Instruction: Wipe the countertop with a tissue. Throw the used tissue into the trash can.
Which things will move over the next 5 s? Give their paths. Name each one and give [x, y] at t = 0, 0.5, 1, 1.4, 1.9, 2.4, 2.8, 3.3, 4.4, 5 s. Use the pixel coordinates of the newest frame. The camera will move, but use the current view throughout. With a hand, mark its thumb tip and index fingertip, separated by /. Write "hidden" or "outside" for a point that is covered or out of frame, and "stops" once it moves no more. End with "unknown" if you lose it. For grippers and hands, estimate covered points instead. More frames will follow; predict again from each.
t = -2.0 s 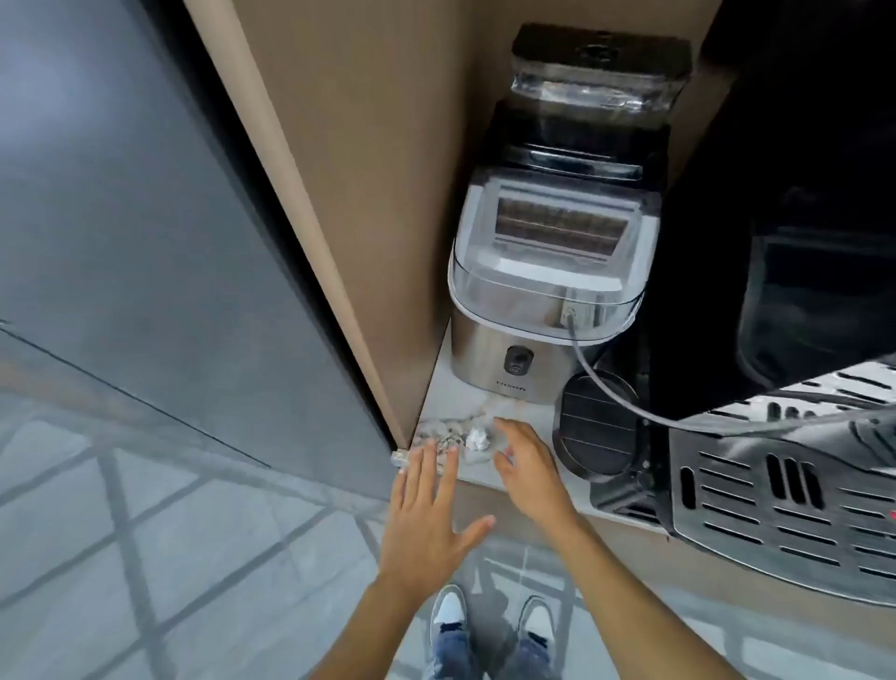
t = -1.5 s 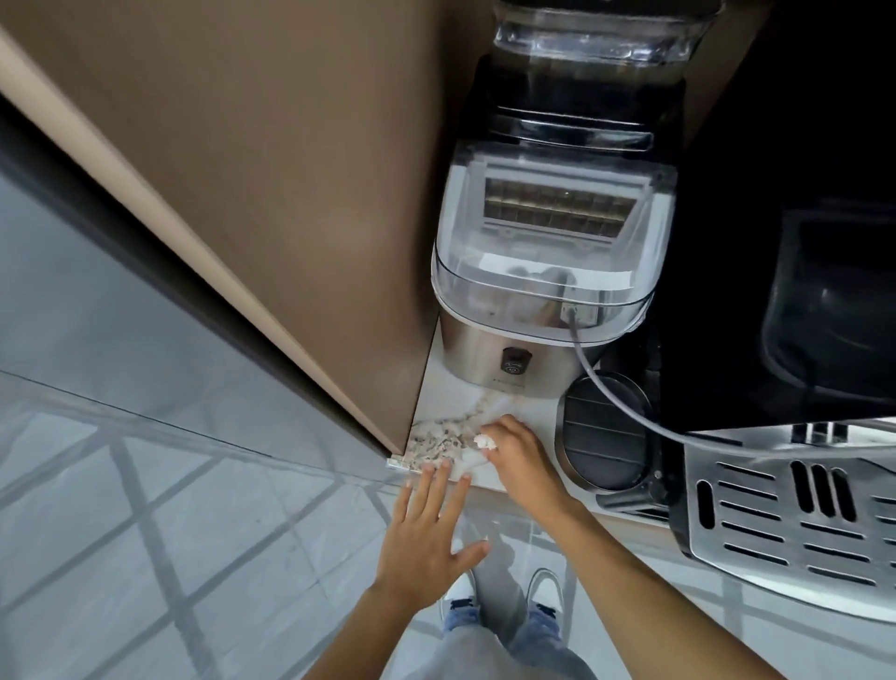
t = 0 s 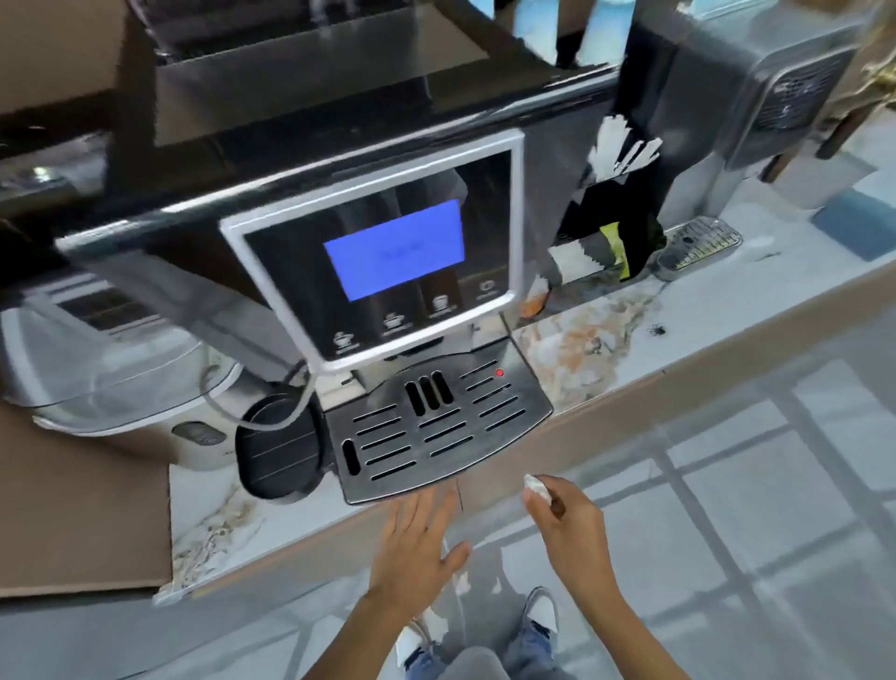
small crumpled white paper wad: [538, 488] [685, 418] [814, 343] [893, 279] outside [852, 114] [806, 83] [817, 91] hidden hidden
white tissue sheet: hidden outside outside outside outside outside outside outside [893, 179] [883, 177]
left hand: [469, 542]/[449, 486] [587, 481]/[562, 432] [706, 410]/[685, 373] [765, 356]/[742, 330] [807, 281]/[774, 271] [798, 244]/[767, 227] [796, 244]/[763, 230] [813, 242]/[781, 226] [856, 173]/[866, 174] [867, 171]/[849, 166]
right hand: [528, 492]/[526, 480] [672, 417]/[670, 416] [804, 341]/[797, 357] [884, 276]/[875, 292] outside/[894, 200] [846, 116]/[837, 117] [803, 87]/[793, 84] [828, 93]/[814, 85] outside outside

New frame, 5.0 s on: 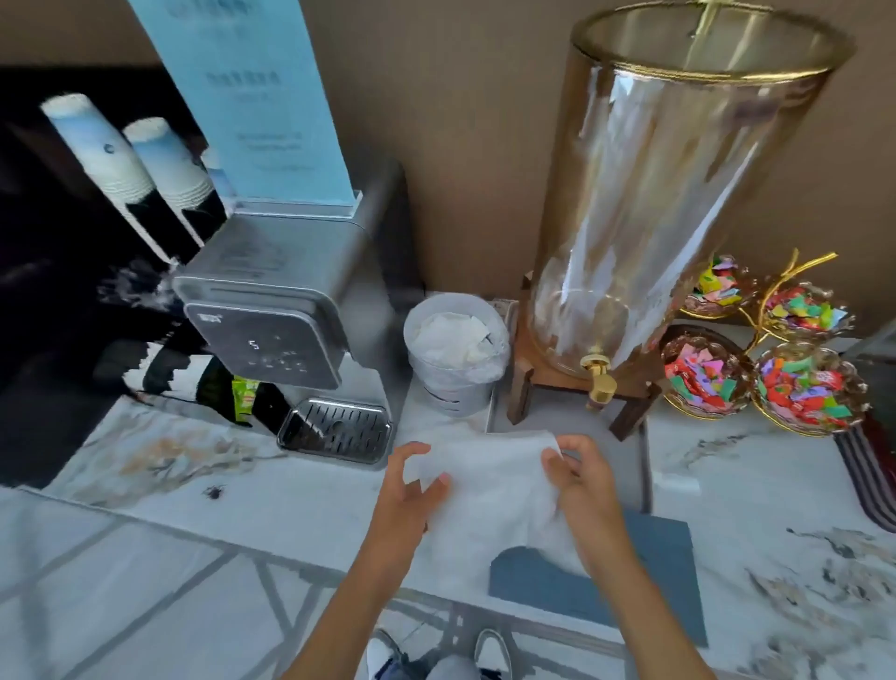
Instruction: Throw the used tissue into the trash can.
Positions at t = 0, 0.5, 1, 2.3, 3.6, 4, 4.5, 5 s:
white tissue sheet: [490, 498] [288, 539] [195, 551] [209, 508] [191, 541] [177, 556] [110, 549] [225, 505]
left hand: [445, 476]/[436, 455] [241, 551]/[229, 536] [137, 581]/[132, 589] [165, 526]/[178, 519] [176, 561]/[188, 537] [166, 590]/[201, 554] [118, 529]/[153, 513] [222, 494]/[247, 480]
right hand: [546, 451]/[545, 450] [314, 501]/[307, 482] [206, 488]/[208, 491] [194, 522]/[200, 481] [159, 565]/[147, 555] [164, 552]/[124, 546] [91, 549]/[70, 522] [223, 482]/[217, 490]

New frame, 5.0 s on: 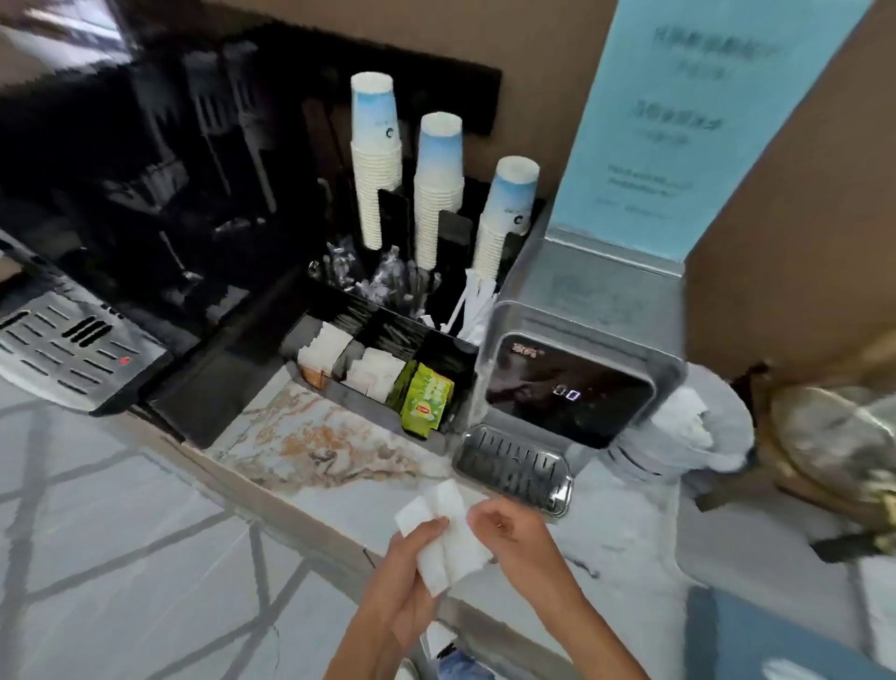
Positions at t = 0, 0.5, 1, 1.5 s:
white tissue sheet: [444, 536] [653, 523] [715, 410] [672, 403]
left hand: [459, 529]/[463, 512] [649, 529]/[648, 517] [690, 434]/[692, 441] [651, 460]/[670, 456]
right hand: [468, 518]/[462, 526] [675, 524]/[708, 542] [733, 415]/[750, 437] [698, 397]/[701, 397]

